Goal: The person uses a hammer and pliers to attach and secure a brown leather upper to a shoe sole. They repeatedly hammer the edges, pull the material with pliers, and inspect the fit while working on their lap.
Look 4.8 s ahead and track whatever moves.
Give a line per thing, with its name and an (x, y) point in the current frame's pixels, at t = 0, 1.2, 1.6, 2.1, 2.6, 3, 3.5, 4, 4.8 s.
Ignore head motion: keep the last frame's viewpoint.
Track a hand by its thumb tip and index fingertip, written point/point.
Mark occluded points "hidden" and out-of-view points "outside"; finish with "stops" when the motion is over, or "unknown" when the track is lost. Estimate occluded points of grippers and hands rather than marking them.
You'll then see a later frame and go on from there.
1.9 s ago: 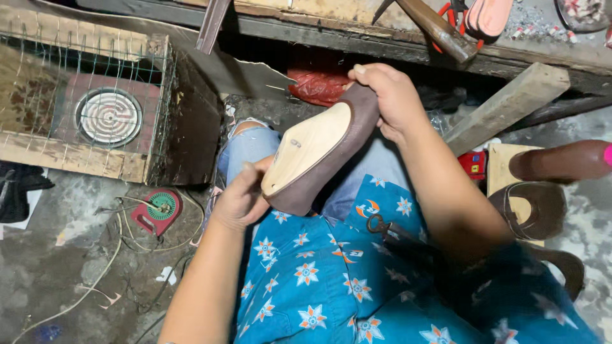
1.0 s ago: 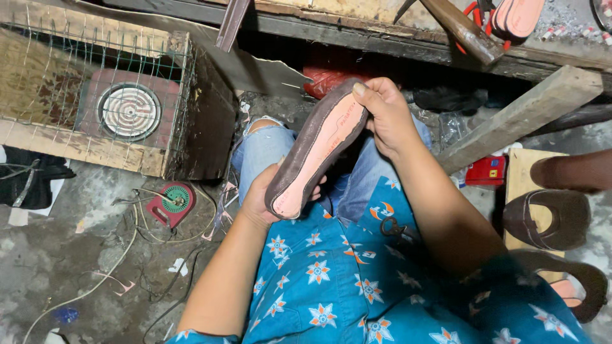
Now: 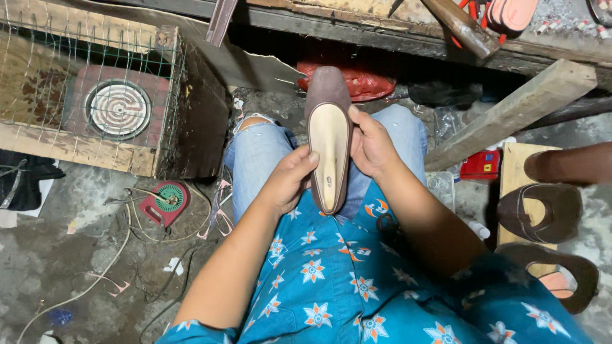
brown leather shoe on a wooden last: (328, 139) (329, 140) (329, 140) (327, 142) (328, 145) (321, 138) (305, 154) (290, 164) (278, 159)
left hand: (317, 152)/(328, 141) (309, 144)/(331, 148) (308, 143)/(330, 148) (310, 143)/(331, 147) (311, 140)/(331, 145) (316, 146)/(329, 140) (279, 134)/(309, 139) (255, 145)/(272, 173) (234, 100)/(280, 107)
right hand: (354, 99)/(329, 98) (358, 98)/(327, 100) (356, 97)/(325, 101) (349, 101)/(324, 104) (348, 101)/(325, 103) (341, 112)/(326, 97) (330, 161)/(309, 122) (295, 134)/(274, 111) (288, 164)/(287, 108)

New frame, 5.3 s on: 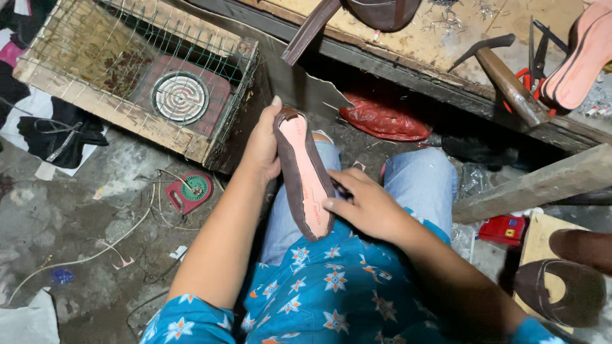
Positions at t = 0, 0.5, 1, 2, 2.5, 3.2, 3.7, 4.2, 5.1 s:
brown leather shoe on a wooden last: (304, 174) (287, 146) (307, 148) (315, 146) (292, 144) (298, 137) (240, 91) (127, 182) (160, 109)
metal pliers with grey handles: hidden (423, 268) (324, 213) (334, 202) (352, 213) (414, 89) (404, 163) (387, 168) (389, 179)
left hand: (277, 94)/(298, 110) (246, 77)/(263, 87) (290, 94)/(303, 99) (313, 113)/(319, 113) (266, 95)/(281, 95) (279, 151)/(301, 105) (267, 146)/(235, 109) (166, 191)/(101, 200) (166, 125)/(147, 130)
right hand: (331, 203)/(333, 171) (419, 281)/(427, 268) (330, 226)/(302, 195) (328, 188)/(308, 192) (347, 203)/(328, 206) (408, 78)/(397, 71) (399, 155)/(388, 146) (382, 158)/(377, 152) (381, 173)/(380, 171)

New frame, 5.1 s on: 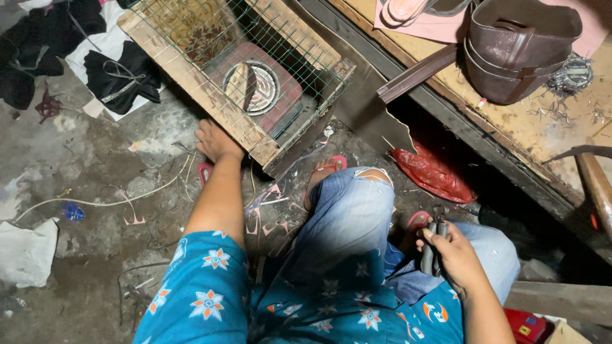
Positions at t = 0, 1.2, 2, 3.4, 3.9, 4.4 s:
brown leather shoe on a wooden last: (237, 96) (243, 91) (317, 172) (418, 221) (413, 200) (422, 213)
metal pliers with grey handles: (435, 241) (392, 170) (386, 196) (427, 263) (414, 225) (412, 240)
left hand: (238, 113)/(217, 110) (244, 110)/(220, 108) (312, 225)/(319, 179) (424, 200)/(423, 195) (415, 193)/(426, 171) (420, 227)/(436, 195)
right hand: (426, 230)/(424, 226) (364, 177)/(389, 152) (360, 216)/(371, 186) (418, 281)/(425, 242) (404, 235)/(416, 222) (408, 264)/(425, 258)

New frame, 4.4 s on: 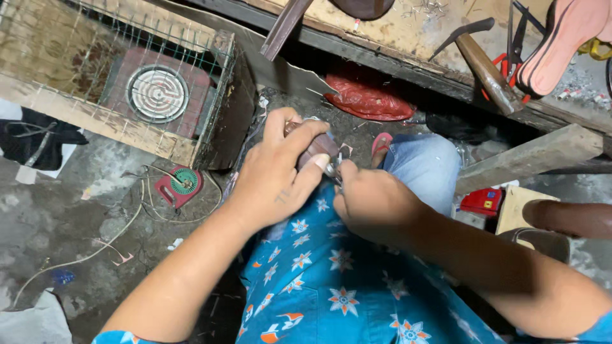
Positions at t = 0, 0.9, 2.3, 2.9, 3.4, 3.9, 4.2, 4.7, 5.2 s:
brown leather shoe on a wooden last: (318, 149) (306, 154) (303, 165) (290, 155) (278, 151) (284, 157) (290, 158) (280, 154) (279, 159)
metal pliers with grey handles: (337, 174) (339, 170) (322, 184) (301, 173) (306, 204) (303, 201) (292, 185) (289, 204) (270, 196)
left hand: (320, 163)/(323, 129) (299, 160)/(312, 126) (286, 175)/(291, 153) (273, 156)/(278, 138) (257, 150)/(265, 132) (262, 161)/(270, 140) (270, 159)/(273, 140) (257, 155)/(258, 135) (256, 151)/(249, 132)
right hand: (339, 196)/(353, 185) (327, 186)/(331, 172) (304, 198)/(316, 190) (287, 184)/(301, 173) (281, 178)/(267, 184) (284, 192)/(289, 201) (280, 187)/(293, 175) (273, 193)/(266, 192) (263, 200)/(259, 175)

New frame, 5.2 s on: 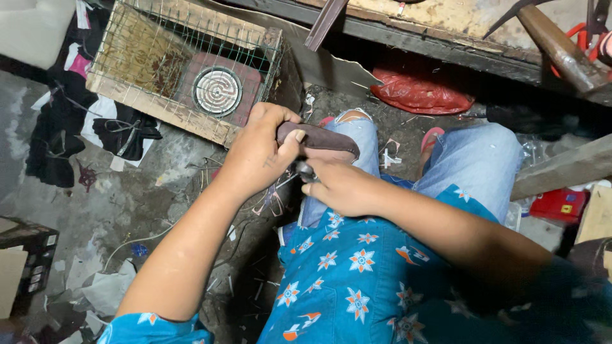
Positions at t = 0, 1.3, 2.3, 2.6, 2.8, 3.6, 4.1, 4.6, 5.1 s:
brown leather shoe on a wooden last: (320, 144) (400, 147) (405, 142) (407, 141) (407, 140) (405, 137) (353, 169) (389, 176) (439, 154)
metal pliers with grey handles: (308, 173) (429, 206) (430, 206) (430, 206) (430, 206) (430, 206) (430, 206) (430, 206) (470, 236)
hammer with wooden handle: (557, 44) (557, 44) (436, 150) (413, 149) (411, 154) (521, 39) (538, 57) stops
left hand: (298, 136)/(293, 119) (365, 135)/(358, 127) (374, 166)/(370, 122) (378, 162)/(371, 118) (377, 163)/(372, 120) (371, 159)/(367, 114) (343, 135)/(353, 102) (409, 185)/(408, 111) (424, 177)/(461, 128)
right hand: (305, 186)/(302, 163) (428, 222)/(422, 202) (434, 177)/(434, 174) (421, 182)/(434, 167) (411, 185)/(415, 150) (510, 69)/(540, 36) (419, 116)/(428, 79) (431, 145)/(441, 125) (434, 232)/(448, 214)

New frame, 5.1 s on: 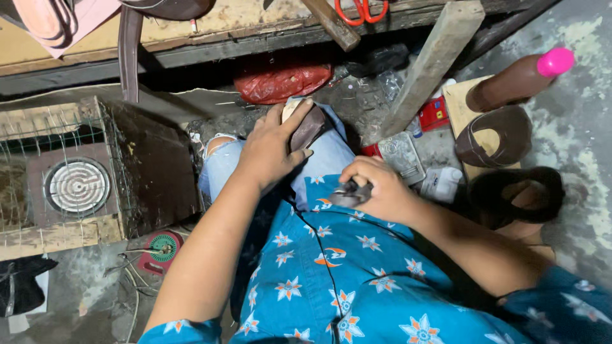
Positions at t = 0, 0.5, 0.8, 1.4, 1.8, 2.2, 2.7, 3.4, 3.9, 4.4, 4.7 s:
metal pliers with grey handles: (350, 194) (343, 144) (336, 135) (339, 133) (339, 135) (340, 134) (341, 136) stops
left hand: (308, 158)/(308, 101) (302, 132)/(302, 100) (311, 136)/(306, 103) (314, 137)/(311, 103) (319, 139)/(320, 107) (320, 138)/(320, 109) (322, 139)/(322, 110) (322, 142)/(326, 114) (324, 141)/(326, 119) (322, 144)/(324, 120) (319, 138)/(321, 117)
right hand: (339, 201)/(341, 178) (350, 160)/(338, 124) (346, 148)/(340, 120) (343, 151)/(335, 129) (352, 152)/(347, 137) (346, 153)/(342, 134) (344, 154)/(347, 140) (346, 158)/(338, 133) (350, 156)/(351, 148) (343, 163)/(347, 149) (336, 163)/(344, 150)

